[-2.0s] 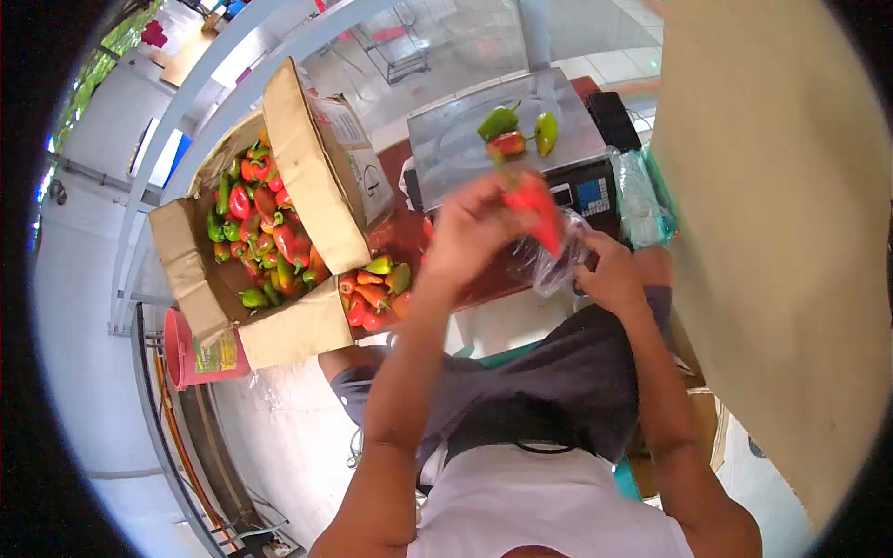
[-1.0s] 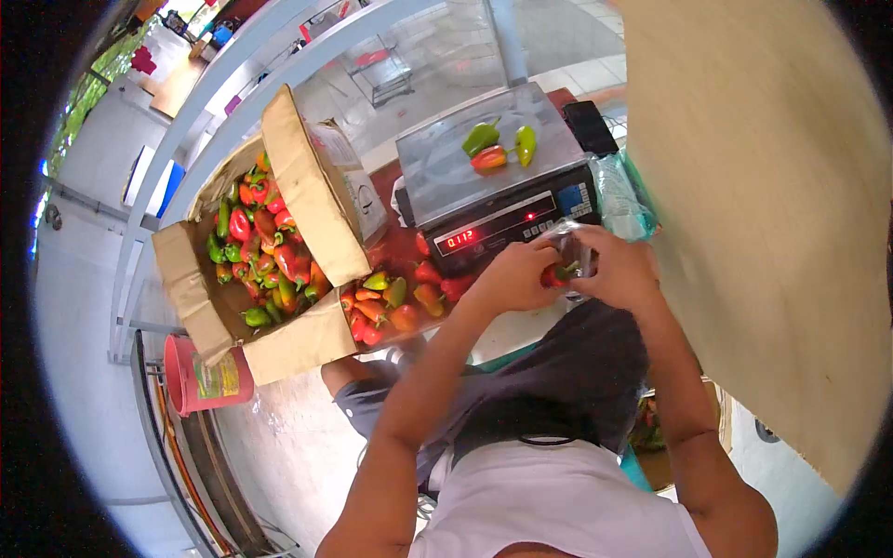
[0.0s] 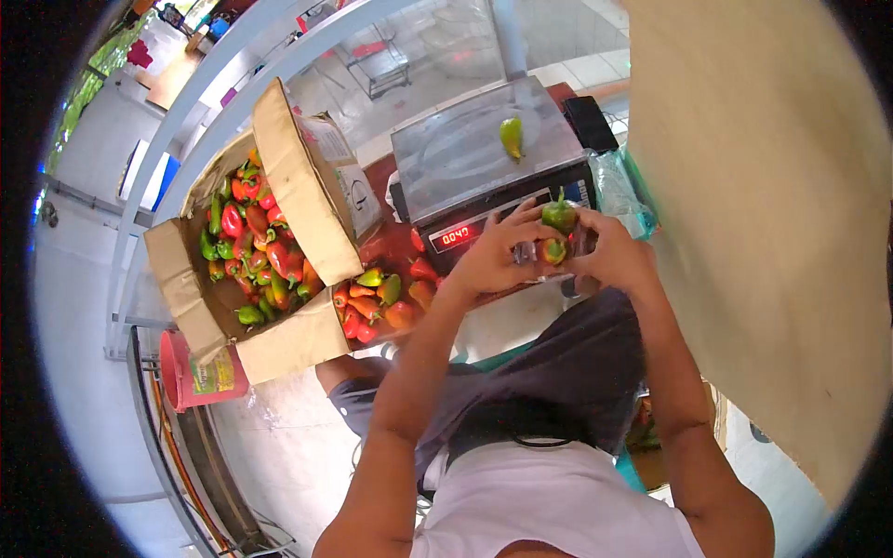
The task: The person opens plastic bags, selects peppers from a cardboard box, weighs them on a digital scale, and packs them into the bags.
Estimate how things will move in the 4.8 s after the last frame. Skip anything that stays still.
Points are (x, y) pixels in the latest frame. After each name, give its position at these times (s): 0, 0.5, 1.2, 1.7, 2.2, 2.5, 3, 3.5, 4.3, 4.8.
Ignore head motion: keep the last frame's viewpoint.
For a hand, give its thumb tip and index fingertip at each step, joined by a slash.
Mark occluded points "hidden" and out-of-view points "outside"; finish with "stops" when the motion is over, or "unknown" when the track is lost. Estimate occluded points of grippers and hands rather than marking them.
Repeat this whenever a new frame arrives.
clear plastic bag: (547, 252) (549, 240) (524, 236) (534, 243) (521, 274) (623, 355) (447, 508) (482, 343) (455, 314) (500, 432)
slim yellow-green pepper: (512, 137) (512, 137) (518, 138) (523, 235) (513, 304) hidden hidden hidden hidden hidden
left hand: (543, 274)/(556, 240) (541, 268)/(530, 256) (511, 148)/(507, 119) (508, 252)/(510, 229) (532, 278)/(528, 248) (614, 404)/(608, 381) (365, 484)/(339, 472) (484, 495)/(467, 482) (470, 394)/(470, 386) (480, 398)/(492, 384)
right hand: (562, 265)/(568, 212) (549, 267)/(553, 208) (537, 240)/(538, 196) (535, 248)/(533, 192) (529, 260)/(525, 232) (546, 394)/(475, 331) (458, 520)/(456, 514) (515, 403)/(508, 399) (493, 347)/(509, 343) (500, 408)/(459, 353)

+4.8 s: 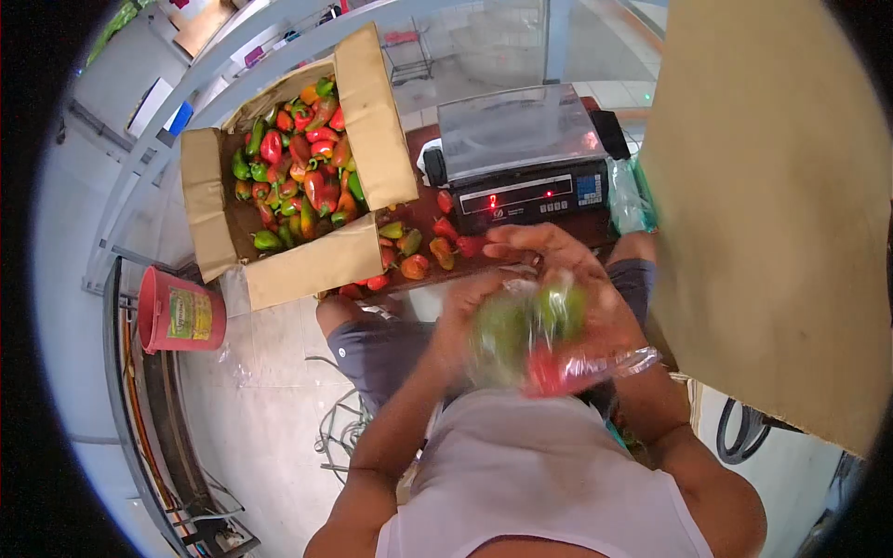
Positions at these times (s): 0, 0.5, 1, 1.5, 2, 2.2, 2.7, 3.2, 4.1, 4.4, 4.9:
clear plastic bag: (537, 339) (525, 279) (526, 270) (526, 277) (617, 325) (658, 417) (637, 415) hidden hidden hidden hidden
clear plastic bag: hidden hidden hidden hidden hidden hidden hidden (630, 196) (506, 248) (511, 249) (515, 264)
left hand: (525, 303)/(537, 290) (519, 276)/(514, 267) (536, 289)/(534, 267) (550, 319)/(558, 300) (611, 351)/(612, 288) (598, 348)/(613, 305) (524, 310)/(524, 297) (629, 220)/(626, 215) (419, 246)/(433, 252) (435, 289)/(433, 283) (494, 265)/(492, 252)
right hand: (553, 298)/(526, 245) (527, 271)/(527, 254) (542, 276)/(542, 276) (559, 309)/(561, 299) (656, 321)/(644, 276) (686, 407)/(650, 384) (635, 384)/(640, 379) (635, 209)/(636, 214) (589, 228)/(580, 222) (599, 225)/(594, 227) (528, 223)/(537, 223)

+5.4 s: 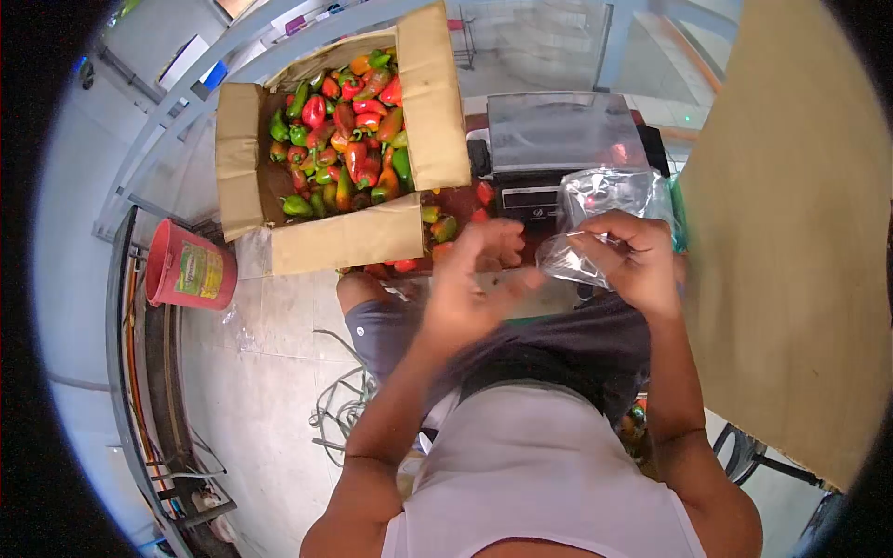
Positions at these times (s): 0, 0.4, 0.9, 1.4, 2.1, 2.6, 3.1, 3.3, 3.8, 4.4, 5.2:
clear plastic bag: (600, 220) (580, 241) (579, 262) (576, 267) (576, 257) (514, 259) (507, 280) (523, 276) (528, 300) (524, 286) (536, 264)
left hand: (521, 264)/(522, 242) (511, 264)/(528, 248) (534, 277)/(533, 263) (546, 299)/(538, 299) (534, 328)/(528, 332) (535, 319)/(516, 322) (494, 284)/(480, 298) (504, 292)/(488, 308) (502, 281)/(488, 269) (502, 279)/(504, 269) (528, 294)/(517, 296)
right hand: (576, 243)/(579, 234) (594, 251)/(592, 222) (599, 247)/(598, 225) (589, 250)/(591, 235) (573, 257)/(576, 246) (554, 292)/(555, 305) (537, 329)/(538, 284) (521, 314)/(535, 288) (563, 309)/(557, 281) (549, 303)/(546, 276) (565, 288)/(557, 270)

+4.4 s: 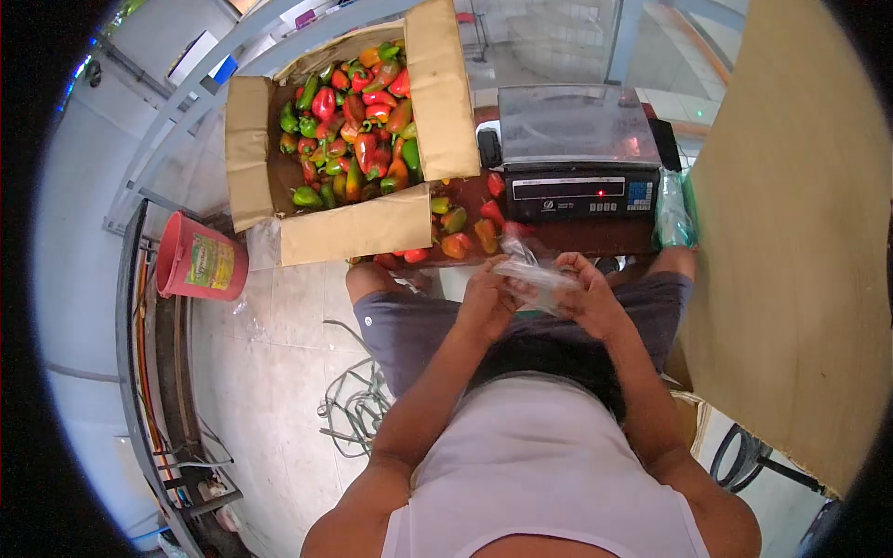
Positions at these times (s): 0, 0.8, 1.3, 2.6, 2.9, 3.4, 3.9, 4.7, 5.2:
clear plastic bag: (533, 278) (545, 256) (587, 245) (591, 238) stops
handful of red and orange peppers: hidden hidden hidden (321, 110) (322, 58) (566, 129) stops
left hand: (511, 270)/(513, 260) (537, 286)/(525, 287) (478, 249)/(491, 217) (338, 127)/(317, 99) (355, 69)/(327, 41) (590, 131)/(573, 107) (596, 110)/(577, 84) (306, 170)/(295, 165) (609, 147)/(610, 137)
right hand: (557, 295)/(555, 268) (574, 280)/(566, 262) (609, 257)/(606, 238) (614, 258)/(613, 238) (610, 255)/(608, 236) (608, 251)/(608, 234) (605, 250)/(605, 234) (606, 254)/(605, 242) (606, 253)/(603, 234)

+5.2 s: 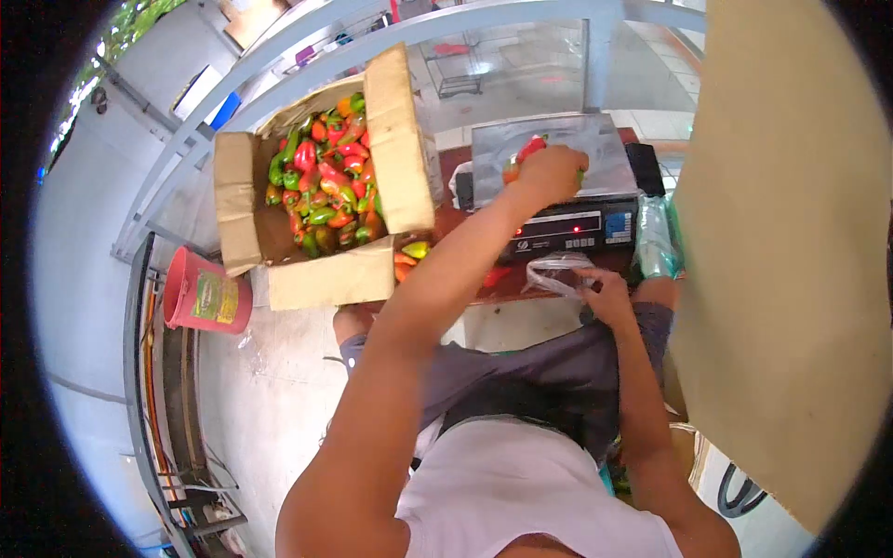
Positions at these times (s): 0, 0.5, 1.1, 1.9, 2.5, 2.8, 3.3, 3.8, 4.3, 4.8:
small olive-green pepper: hidden hidden hidden hidden (364, 193) (537, 149) (547, 142) (547, 144) (582, 196) hidden
left hand: (575, 183)/(577, 172) (500, 149)/(502, 125) (509, 173)/(508, 163) (339, 239)/(339, 229) (348, 215)/(345, 189) (538, 161)/(529, 139) (550, 147)/(541, 125) (553, 147)/(543, 126) (597, 218)/(598, 193) (543, 171)/(536, 148)
right hand: (582, 291)/(579, 272) (584, 284)/(589, 269) (588, 282)/(597, 263) (587, 283)/(595, 260) (585, 283)/(592, 261) (586, 284)/(592, 261) (585, 277)/(589, 259) (582, 279)/(584, 261) (584, 279)/(594, 255) (581, 285)/(591, 257)

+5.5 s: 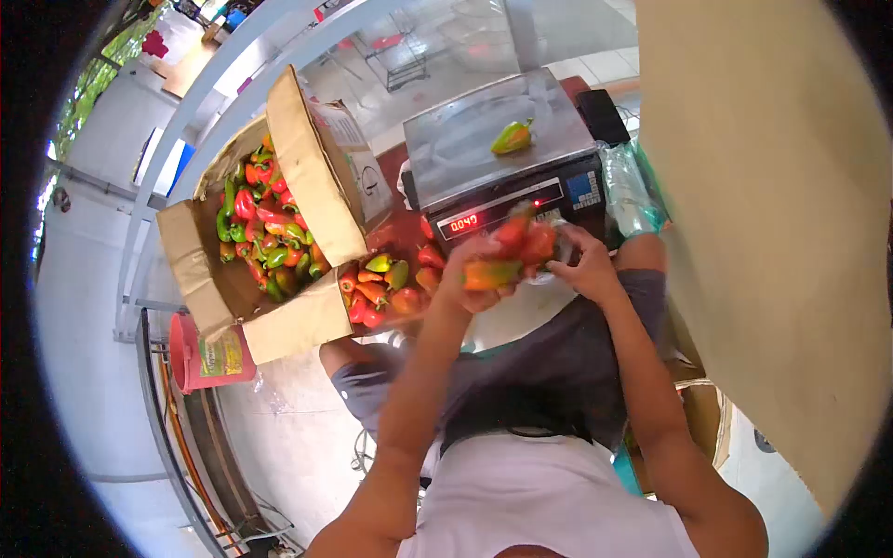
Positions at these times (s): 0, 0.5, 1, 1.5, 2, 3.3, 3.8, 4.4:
clear plastic bag: (548, 254) (534, 249) (512, 242) (512, 239) (519, 246) (507, 434) (479, 376) (475, 404)
plump green-orange pepper: (512, 138) (512, 138) (512, 138) (528, 138) (523, 238) hidden hidden hidden
left hand: (490, 243)/(522, 227) (517, 230)/(530, 231) (493, 264)/(480, 219) (523, 147)/(519, 121) (500, 266)/(501, 253) (478, 411)/(468, 401) (531, 473)/(551, 454) (409, 376)/(409, 360)
right hand: (553, 266)/(561, 227) (545, 265)/(556, 219) (531, 254)/(540, 212) (523, 243)/(527, 200) (533, 259)/(536, 208) (494, 414)/(491, 413) (504, 425)/(541, 412) (456, 371)/(474, 357)

